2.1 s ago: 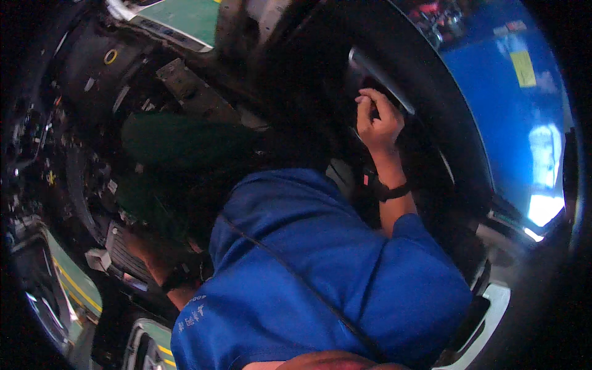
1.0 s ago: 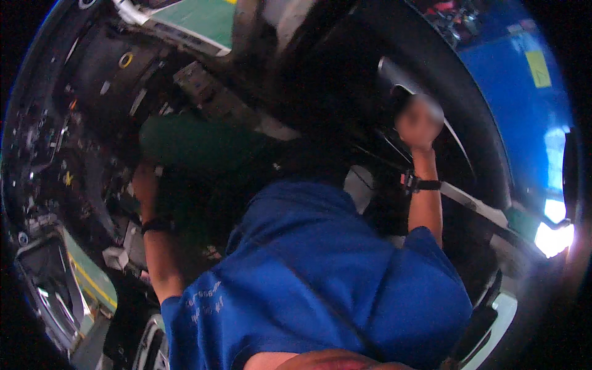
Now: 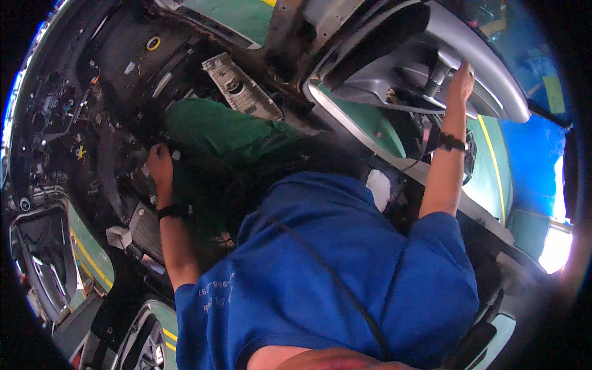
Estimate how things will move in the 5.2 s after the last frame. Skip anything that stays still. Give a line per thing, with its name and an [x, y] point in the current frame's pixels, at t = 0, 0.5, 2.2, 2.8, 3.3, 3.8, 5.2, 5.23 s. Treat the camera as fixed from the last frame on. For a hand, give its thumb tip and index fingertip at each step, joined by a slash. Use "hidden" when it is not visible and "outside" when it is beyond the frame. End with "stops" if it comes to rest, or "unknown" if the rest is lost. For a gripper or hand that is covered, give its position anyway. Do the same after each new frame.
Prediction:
car door with black and grey trim: [458, 63] [453, 63] [459, 64] [451, 48] [448, 41] [443, 31] hidden hidden
left hand: [163, 147]/[160, 145] [161, 153]/[159, 151] [156, 162]/[153, 161] [158, 161]/[156, 158] [157, 162]/[153, 161] [156, 158]/[153, 158] [168, 144]/[169, 142] [168, 144]/[168, 142]
right hand: [462, 58]/[460, 65] [475, 60]/[466, 68] [458, 54]/[462, 54] [454, 39]/[463, 50] [448, 31]/[458, 43] [443, 34]/[453, 35] [379, 16]/[399, 12] [379, 15]/[399, 12]

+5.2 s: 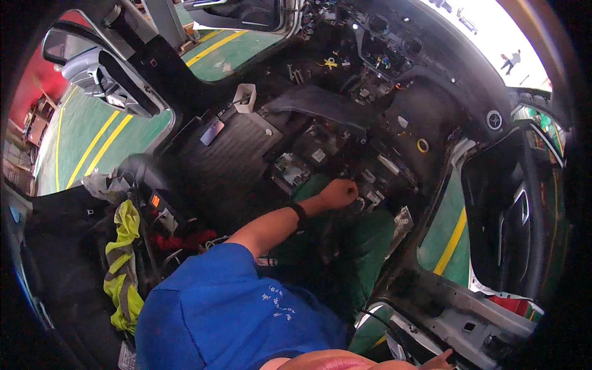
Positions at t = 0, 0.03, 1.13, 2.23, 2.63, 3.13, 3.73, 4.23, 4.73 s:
right hand: [452, 348]/[456, 358] [453, 347]/[456, 358] [448, 349]/[453, 360] [452, 346]/[457, 353] [454, 344]/[455, 353] [452, 346]/[454, 354] outside unknown

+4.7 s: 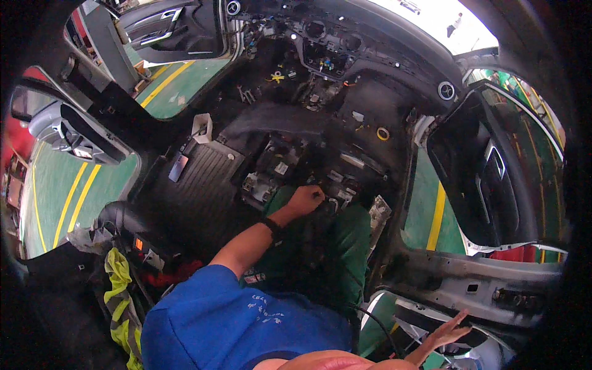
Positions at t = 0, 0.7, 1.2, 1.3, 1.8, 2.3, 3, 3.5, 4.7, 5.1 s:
left hand: [323, 197]/[322, 196] [320, 197]/[320, 196] [313, 192]/[314, 191] [309, 192]/[309, 192] stops
right hand: [465, 312]/[471, 323] [480, 328]/[486, 324] [496, 337]/[510, 337] [489, 331]/[503, 331] [445, 315]/[453, 315] [494, 331]/[507, 325] unknown

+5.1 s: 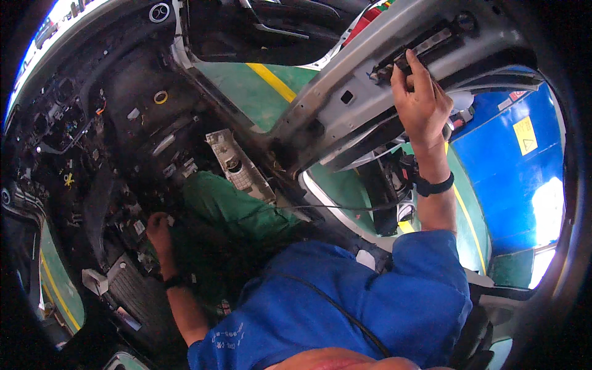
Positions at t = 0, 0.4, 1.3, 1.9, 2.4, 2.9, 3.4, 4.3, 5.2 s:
seat belt height adjuster slider: [402, 63] [405, 62] [393, 72] [408, 60] stops
left hand: [163, 218]/[164, 214] [163, 219]/[163, 215] [170, 214]/[170, 211] [171, 215]/[170, 211] [171, 214]/[170, 210] [171, 215]/[171, 210] [170, 214]/[170, 210] [165, 214]/[164, 210] [217, 316]/[212, 310]
right hand: [400, 68]/[409, 53] [402, 65]/[412, 48] [407, 65]/[385, 66] [397, 58]/[390, 68] [390, 58]/[390, 74] [389, 58]/[389, 75] [386, 57]/[389, 77] [391, 52]/[395, 74] [397, 55]/[395, 75]

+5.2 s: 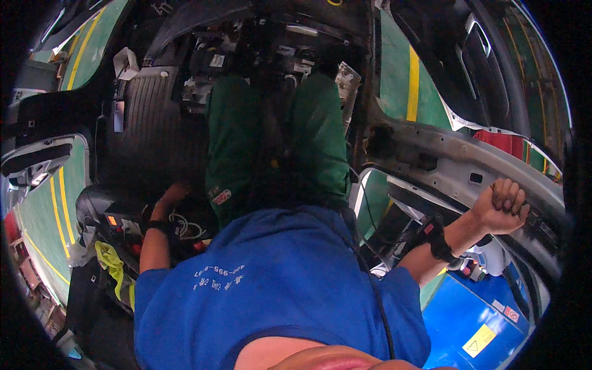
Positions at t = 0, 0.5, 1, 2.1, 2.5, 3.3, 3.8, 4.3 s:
left hand: [194, 189]/[195, 180] [197, 210]/[194, 206] [202, 206]/[199, 204] [204, 201]/[200, 198] stops
right hand: [527, 206]/[513, 211] [527, 209]/[511, 212] [528, 209]/[512, 213] [530, 203]/[514, 204] [528, 203]/[512, 205] [527, 188]/[514, 203] stops

